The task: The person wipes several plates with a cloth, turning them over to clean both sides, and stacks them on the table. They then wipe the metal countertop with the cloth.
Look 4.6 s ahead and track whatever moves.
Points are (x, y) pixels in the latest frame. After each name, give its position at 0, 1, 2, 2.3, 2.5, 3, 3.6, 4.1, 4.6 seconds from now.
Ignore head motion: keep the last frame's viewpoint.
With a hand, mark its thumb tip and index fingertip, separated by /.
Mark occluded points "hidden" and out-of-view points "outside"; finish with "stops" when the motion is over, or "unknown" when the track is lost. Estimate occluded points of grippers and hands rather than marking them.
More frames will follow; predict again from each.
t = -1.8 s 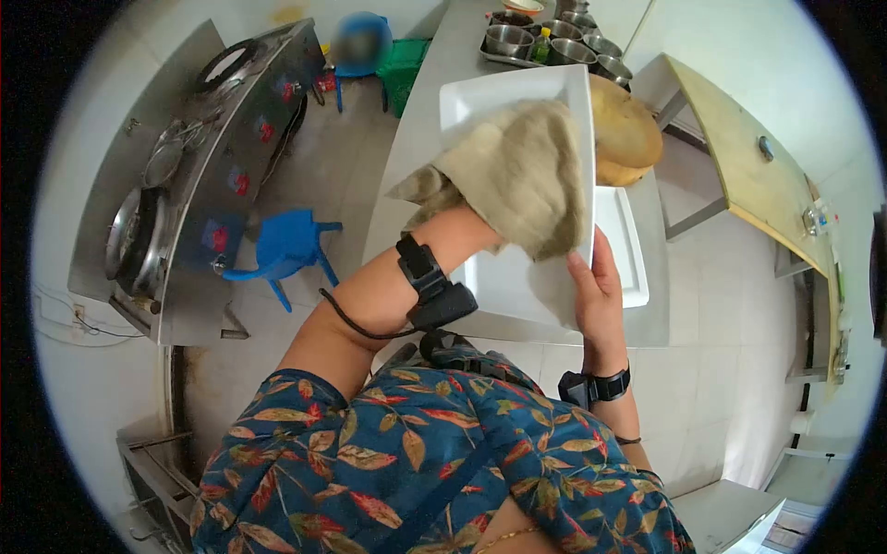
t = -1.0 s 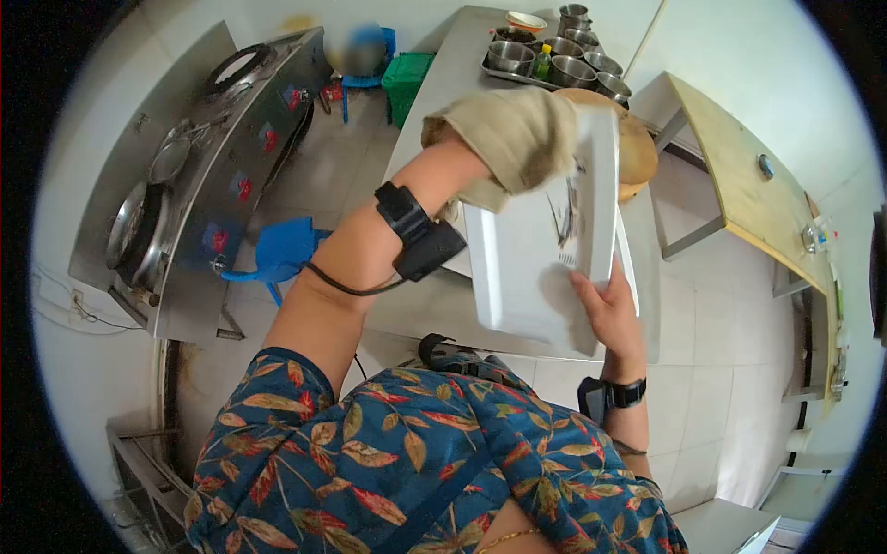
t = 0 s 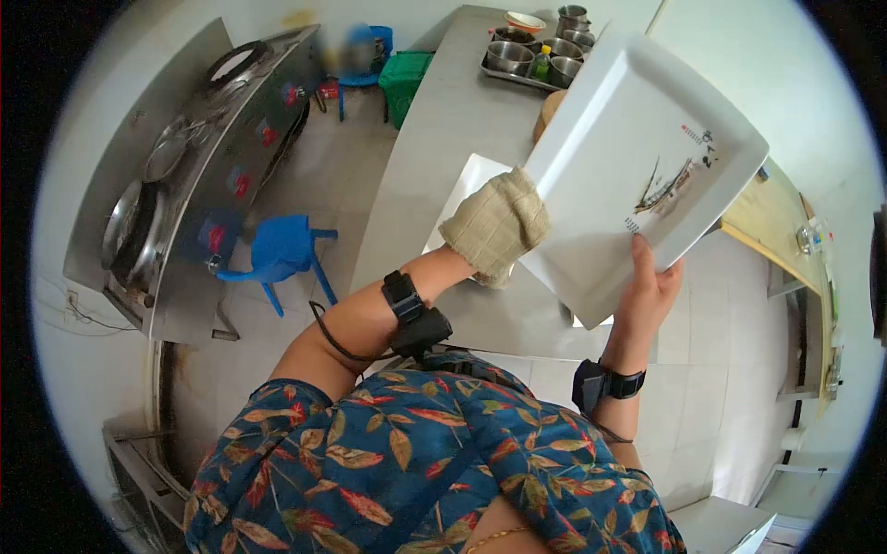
beige cloth: (496, 224) (550, 238) (496, 176) (520, 180) (507, 161) (594, 293) (511, 249) (500, 265) (469, 249)
white rectangular plate: (635, 173) (688, 171) (634, 197) (645, 197) (657, 196) (669, 171) (622, 265) (605, 262) (598, 262)
left hand: (526, 223)/(530, 207) (559, 212)/(559, 208) (510, 133)/(510, 126) (532, 127)/(527, 121) (521, 111)/(521, 106) (621, 268)/(623, 254) (534, 225)/(530, 210) (512, 234)/(511, 224) (477, 213)/(476, 204)
right hand: (642, 239)/(650, 225) (683, 230)/(702, 225) (700, 287)/(704, 270) (697, 301)/(712, 279) (705, 309)/(721, 286) (689, 268)/(694, 255) (657, 301)/(653, 296) (627, 297)/(635, 298) (617, 305)/(640, 316)

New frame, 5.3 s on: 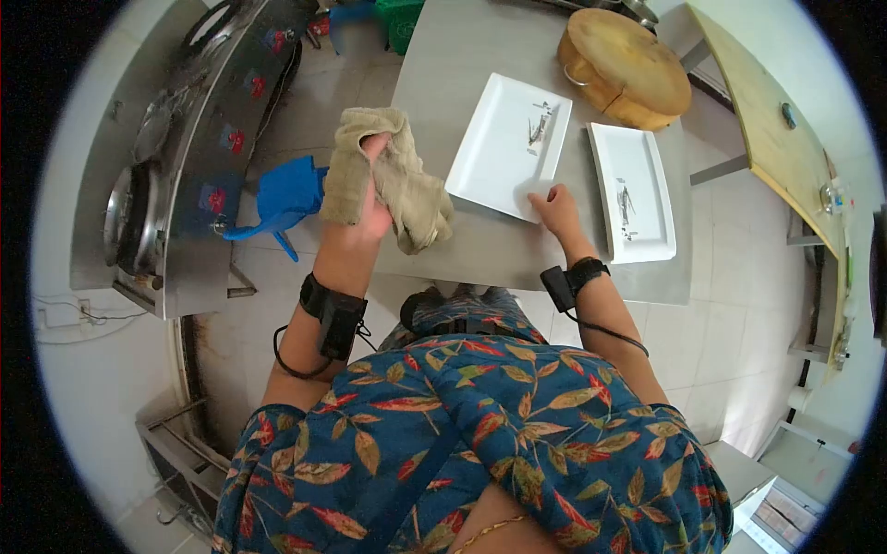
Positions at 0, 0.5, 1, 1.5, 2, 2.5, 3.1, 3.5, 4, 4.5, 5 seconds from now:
beige cloth: (388, 177) (364, 174) (514, 129) (539, 53) (561, 87) (509, 69) (527, 177) (554, 165) (609, 236) (488, 105) (527, 109)
white rectangular plate: (510, 147) (464, 155) (473, 121) (645, 216) (649, 291) (676, 222) (765, 160) (784, 153) (808, 174) (739, 151) (722, 144)
left hand: (384, 129)/(384, 119) (364, 144)/(373, 127) (573, 136)/(577, 82) (607, 70)/(606, 16) (617, 118)/(636, 81) (569, 65)/(550, 3) (562, 175)/(565, 135) (560, 126)/(558, 103) (616, 188)/(631, 187) (511, 77)/(517, 61) (523, 44)/(539, 41)
right hand: (531, 199)/(549, 200) (546, 192)/(550, 179) (591, 222)/(595, 185) (633, 263)/(642, 224) (633, 229)/(635, 201) (664, 234)/(674, 206) (754, 210)/(764, 186) (774, 210)/(787, 189) (795, 231)/(802, 218) (792, 266)/(785, 225) (774, 257)/(783, 233)

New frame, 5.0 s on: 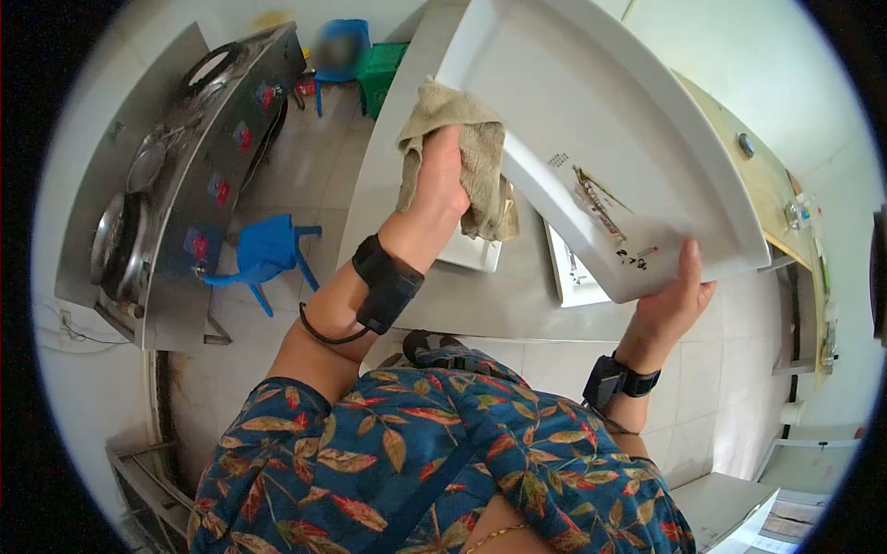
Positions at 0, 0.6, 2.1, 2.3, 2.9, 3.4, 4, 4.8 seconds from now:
beige cloth: (463, 152) (480, 144) (497, 207) (497, 215) (466, 226) (406, 214) (332, 222) (474, 184)
white rectangular plate: (603, 145) (611, 135) (625, 253) (620, 254) (605, 238) (589, 239) stops
white rectangular plate: (471, 249) (471, 249) (471, 249) (471, 249) (471, 249) (471, 249) (394, 189) (417, 151)
left hand: (458, 101)/(472, 99) (470, 92)/(486, 86) (501, 181)/(497, 166) (494, 186)/(489, 172) (461, 199)/(461, 188) (398, 184)/(399, 174) (327, 201)/(330, 187) (519, 206)/(518, 151)
right hand: (691, 239)/(701, 220) (682, 259)/(699, 236) (641, 293)/(634, 289) (628, 292)/(622, 290) (612, 279)/(628, 288) (578, 261)/(594, 255) (507, 241)/(521, 241) (529, 262)/(538, 226)

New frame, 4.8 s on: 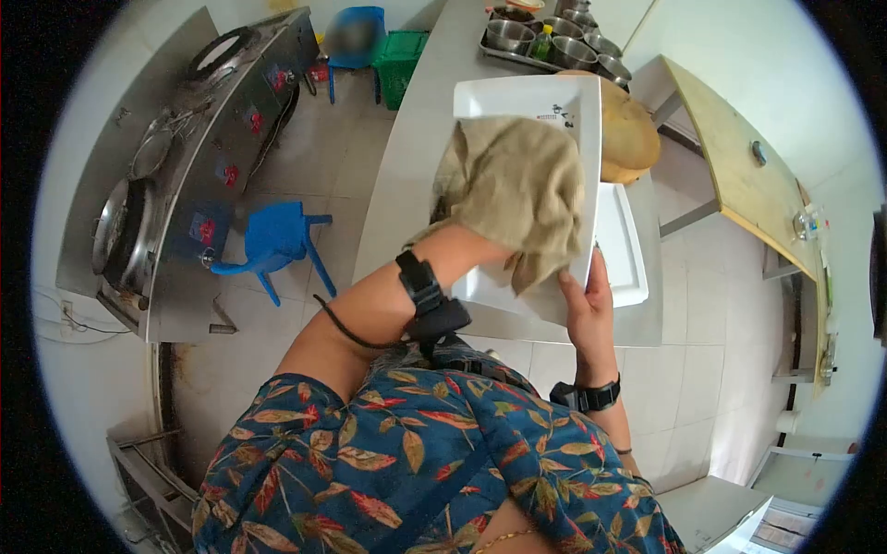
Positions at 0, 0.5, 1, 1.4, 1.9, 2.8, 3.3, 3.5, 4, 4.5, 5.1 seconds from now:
beige cloth: (513, 191) (563, 174) (515, 133) (516, 162) (494, 144) (527, 227) (532, 186) (539, 191) (535, 173) (531, 199) (545, 192)
white rectangular plate: (527, 194) (566, 217) (535, 225) (530, 247) (570, 217) (664, 181) (685, 157) (699, 157) (717, 166) (712, 171) (685, 171)
left hand: (557, 216)/(559, 161) (603, 221)/(604, 182) (541, 123)/(538, 94) (549, 148)/(558, 125) (483, 105)/(484, 85) (540, 210)/(544, 184) (538, 168)/(537, 150) (532, 165)/(533, 147) (556, 159)/(565, 128) (560, 194)/(561, 148) (562, 170)/(570, 133)
right hand: (565, 275)/(575, 238) (603, 284)/(616, 247) (582, 303)/(588, 266) (567, 282)/(570, 255) (592, 278)/(600, 253) (676, 238)/(682, 222) (695, 219)/(701, 208) (698, 227)/(709, 216) (689, 241)/(700, 225) (717, 236)/(722, 223) (684, 233)/(687, 218)

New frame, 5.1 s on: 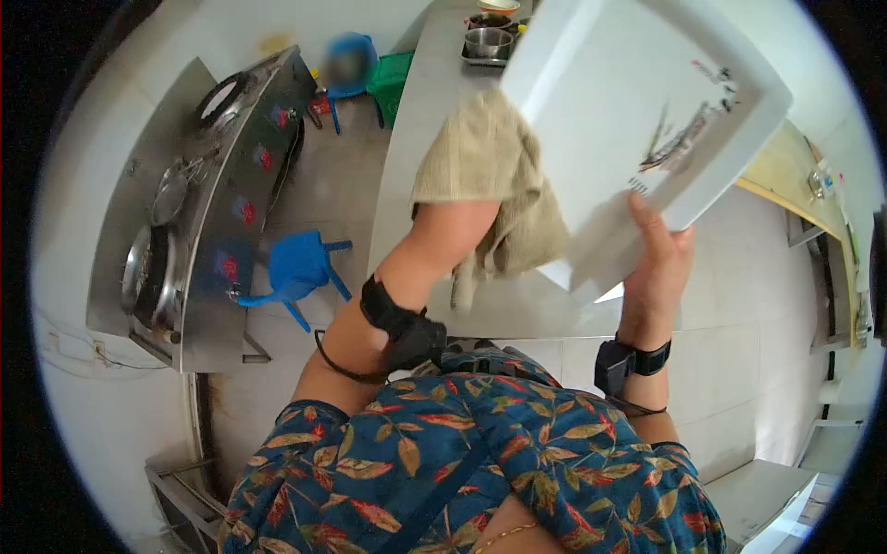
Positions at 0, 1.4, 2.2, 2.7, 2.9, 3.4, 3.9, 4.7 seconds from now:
beige cloth: (492, 183) (449, 180) (464, 152) (459, 148) (519, 193) (566, 237) (460, 165) (444, 205)
white rectangular plate: (631, 132) (590, 151) (590, 168) (567, 154) (583, 176) (585, 122) (569, 189) (624, 248)
left hand: (507, 159)/(503, 122) (451, 151)/(450, 128) (456, 115)/(453, 109) (441, 120)/(448, 111) (506, 170)/(508, 158) (581, 217)/(584, 200) (448, 134)/(449, 126) (426, 173)/(426, 164)
right hand: (643, 196)/(648, 181) (687, 225)/(686, 212) (635, 249)/(644, 229) (645, 245)/(652, 227) (639, 251)/(647, 232) (629, 199)/(632, 188) (626, 257)/(627, 244) (633, 290)/(638, 288)

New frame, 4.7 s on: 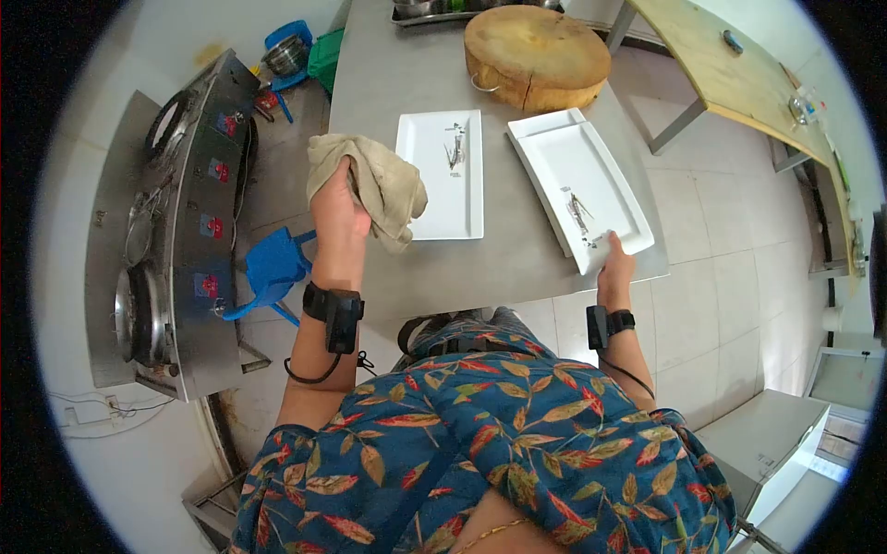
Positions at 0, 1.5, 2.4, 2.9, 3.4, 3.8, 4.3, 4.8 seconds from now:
beige cloth: (374, 183) (307, 232) (348, 197) (405, 160) (415, 173) (440, 185) (345, 173) (358, 180)
white rectangular plate: (588, 194) (539, 316) stops
white rectangular plate: (442, 175) (428, 187) (353, 197) (375, 211) (382, 236) (358, 344) (388, 368) (426, 270)
left hand: (346, 153)/(346, 143) (285, 218)/(282, 204) (361, 169)/(344, 143) (468, 200)/(470, 149) (489, 199)/(505, 154) (509, 215)/(535, 171) (380, 169)/(379, 139) (367, 156)/(345, 115)
right hand: (612, 234)/(617, 230) (506, 211)/(517, 198) (552, 222)/(553, 192) (603, 200)/(572, 175) (617, 194)/(583, 166) (532, 238)/(527, 208) (632, 257)/(630, 237) (684, 235)/(681, 210)

